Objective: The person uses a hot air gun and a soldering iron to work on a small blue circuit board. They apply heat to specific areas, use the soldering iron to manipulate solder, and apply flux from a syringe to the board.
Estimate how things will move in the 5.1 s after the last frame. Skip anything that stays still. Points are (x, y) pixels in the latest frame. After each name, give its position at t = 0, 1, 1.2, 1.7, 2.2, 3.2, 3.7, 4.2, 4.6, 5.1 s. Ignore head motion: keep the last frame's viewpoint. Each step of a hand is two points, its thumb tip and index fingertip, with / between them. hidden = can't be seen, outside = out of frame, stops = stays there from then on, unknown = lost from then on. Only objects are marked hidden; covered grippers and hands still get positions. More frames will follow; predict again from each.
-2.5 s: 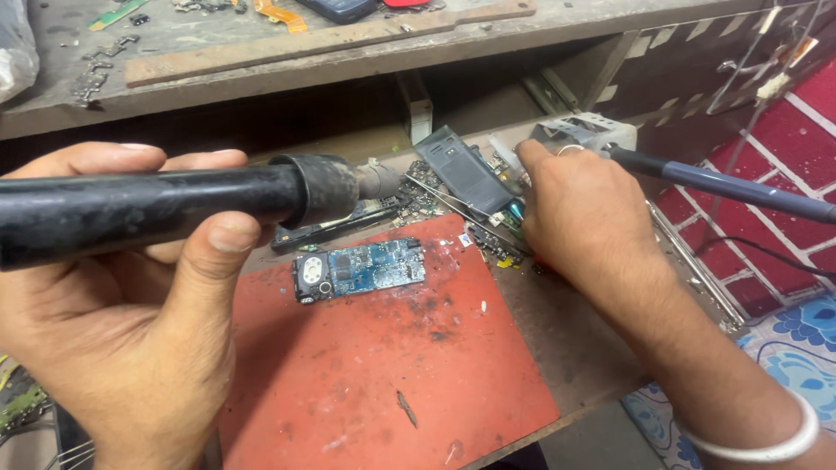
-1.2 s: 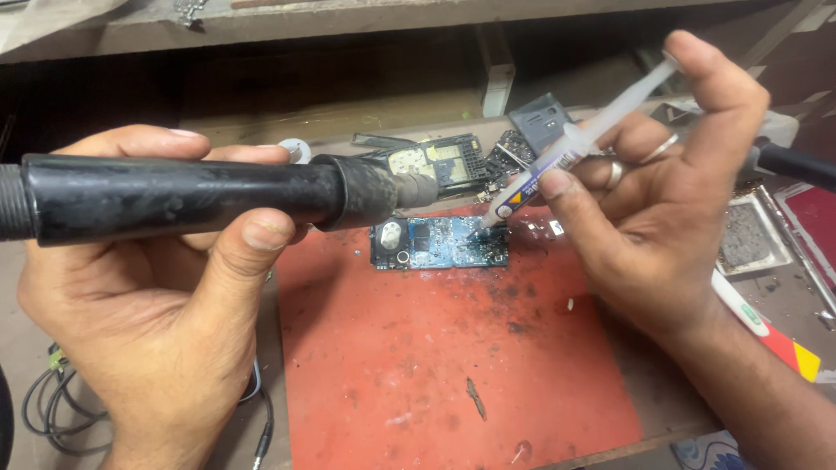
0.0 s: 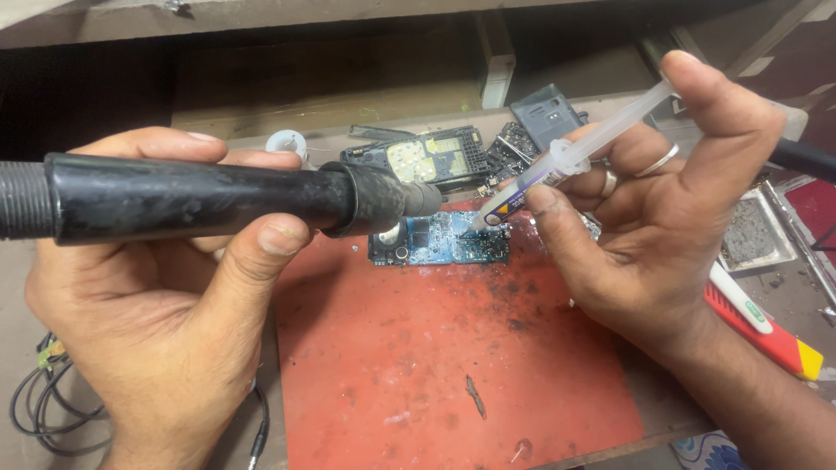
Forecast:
flux syringe with purple label: (566, 157) (584, 156) (576, 160) (587, 147) (573, 151) (582, 153) (609, 149) (607, 154) (615, 156) (614, 158)
right hand: (546, 189)/(670, 72) (555, 188)/(696, 82) (551, 190)/(688, 82) (566, 182)/(705, 89) (555, 181)/(685, 95) (566, 188)/(698, 101) (588, 182)/(729, 94) (586, 190)/(728, 102) (590, 189)/(733, 99) (594, 191)/(739, 101)

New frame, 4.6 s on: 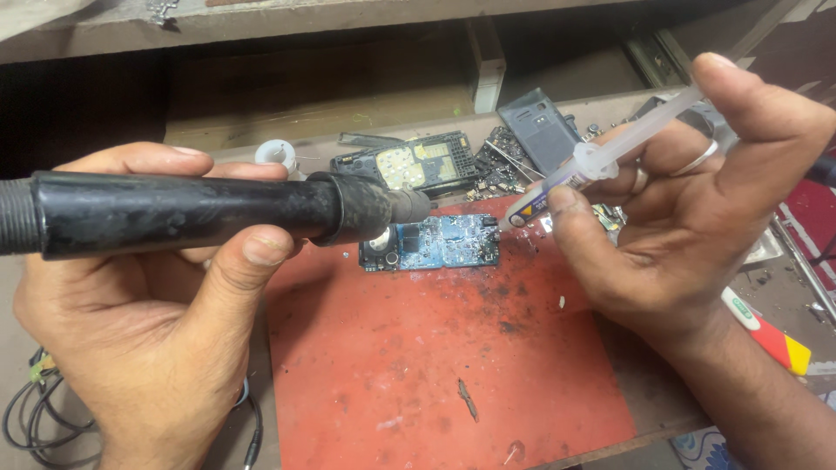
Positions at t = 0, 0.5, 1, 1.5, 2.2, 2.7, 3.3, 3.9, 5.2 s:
black hot air gun: (212, 211) (213, 212) (216, 214) (216, 215) (218, 215) (192, 218) (181, 213) (191, 204) (515, 126)
flux syringe with purple label: (593, 161) (592, 163) (576, 174) (582, 176) (589, 171) (636, 62) (603, 131) (635, 153) (635, 153)
blue-handled soldering iron: (826, 171) (826, 171) (826, 171) (826, 171) (826, 171) (826, 171) (826, 171) (826, 171) outside
left hand: (277, 219)/(198, 176) (279, 217)/(199, 174) (281, 220)/(201, 176) (279, 221)/(201, 179) (280, 219)/(205, 173) (267, 228)/(179, 180) (262, 222)/(172, 171) (246, 229)/(164, 170) (599, 147)/(520, 74)
right hand: (572, 193)/(702, 103) (576, 195)/(707, 104) (558, 202)/(685, 108) (564, 206)/(695, 117) (578, 192)/(720, 100) (654, 116)/(678, 70) (612, 145)/(605, 106) (735, 188)/(760, 213) outside

